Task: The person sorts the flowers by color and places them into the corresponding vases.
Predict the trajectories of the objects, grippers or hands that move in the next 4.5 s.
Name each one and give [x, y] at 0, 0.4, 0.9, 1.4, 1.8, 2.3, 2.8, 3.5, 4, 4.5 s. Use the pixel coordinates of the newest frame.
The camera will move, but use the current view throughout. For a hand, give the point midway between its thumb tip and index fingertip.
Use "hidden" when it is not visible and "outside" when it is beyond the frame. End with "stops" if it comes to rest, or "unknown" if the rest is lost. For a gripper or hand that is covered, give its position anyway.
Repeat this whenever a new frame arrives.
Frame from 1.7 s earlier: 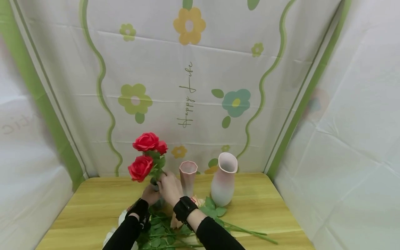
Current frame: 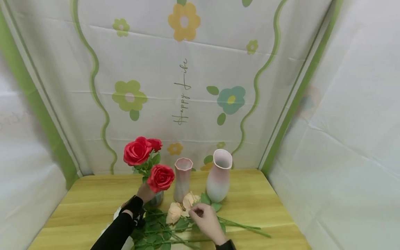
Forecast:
left hand: [158, 186] [158, 185] [156, 190] [181, 189] [184, 172] stops
right hand: [188, 214] [203, 235] [204, 240] [206, 241] [205, 242] [204, 242] [188, 247] [167, 237] [166, 236] [172, 242]

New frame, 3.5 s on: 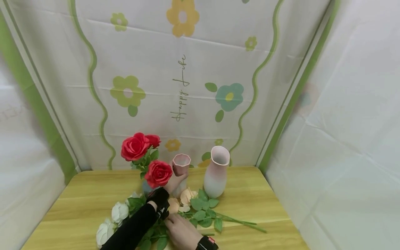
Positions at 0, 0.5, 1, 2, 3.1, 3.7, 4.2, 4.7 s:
white rose: [105, 233] [105, 233] [107, 233] [113, 234] [142, 242] [152, 242] [154, 210] [202, 154]
right hand: [164, 232] [164, 231] [169, 236] [176, 236] [198, 222] [207, 202] [210, 194] [207, 193]

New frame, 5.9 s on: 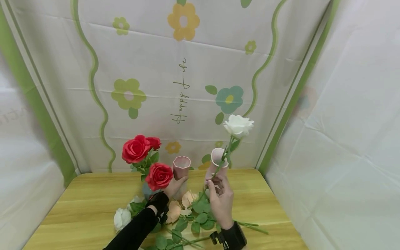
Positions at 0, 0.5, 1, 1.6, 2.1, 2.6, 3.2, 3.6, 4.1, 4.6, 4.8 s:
white rose: [238, 128] [287, 151] [302, 155] [295, 149] [252, 150] [220, 131] [188, 111] [176, 128] [155, 134] stops
right hand: [210, 182] [220, 180] [226, 173] [222, 166] [202, 163] unknown

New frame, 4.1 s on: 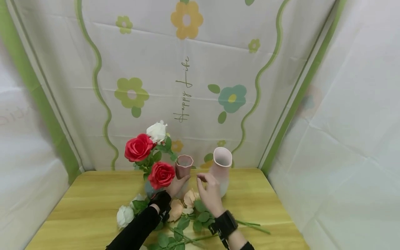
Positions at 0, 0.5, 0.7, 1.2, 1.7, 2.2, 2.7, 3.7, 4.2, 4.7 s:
right hand: [196, 179] [186, 223] [184, 235] [180, 248] unknown

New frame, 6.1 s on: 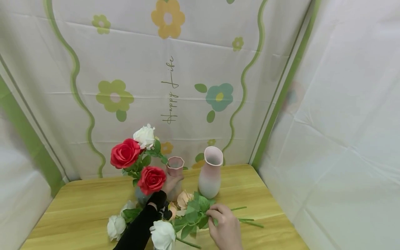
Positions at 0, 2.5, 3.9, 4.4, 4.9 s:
white rose: [164, 235] [266, 153] [199, 143] [182, 131] [180, 144]
right hand: [208, 219] [222, 171] [184, 160] [176, 159] [185, 162]

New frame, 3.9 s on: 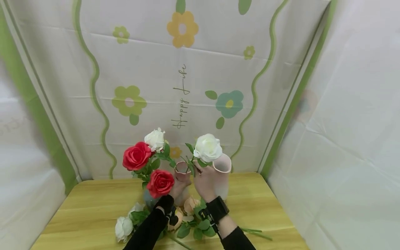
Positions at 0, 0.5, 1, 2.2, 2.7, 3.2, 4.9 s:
white rose: [208, 149] [191, 136] [188, 148] stops
right hand: [192, 164] [184, 163] [193, 167] [188, 235] [184, 245] outside outside

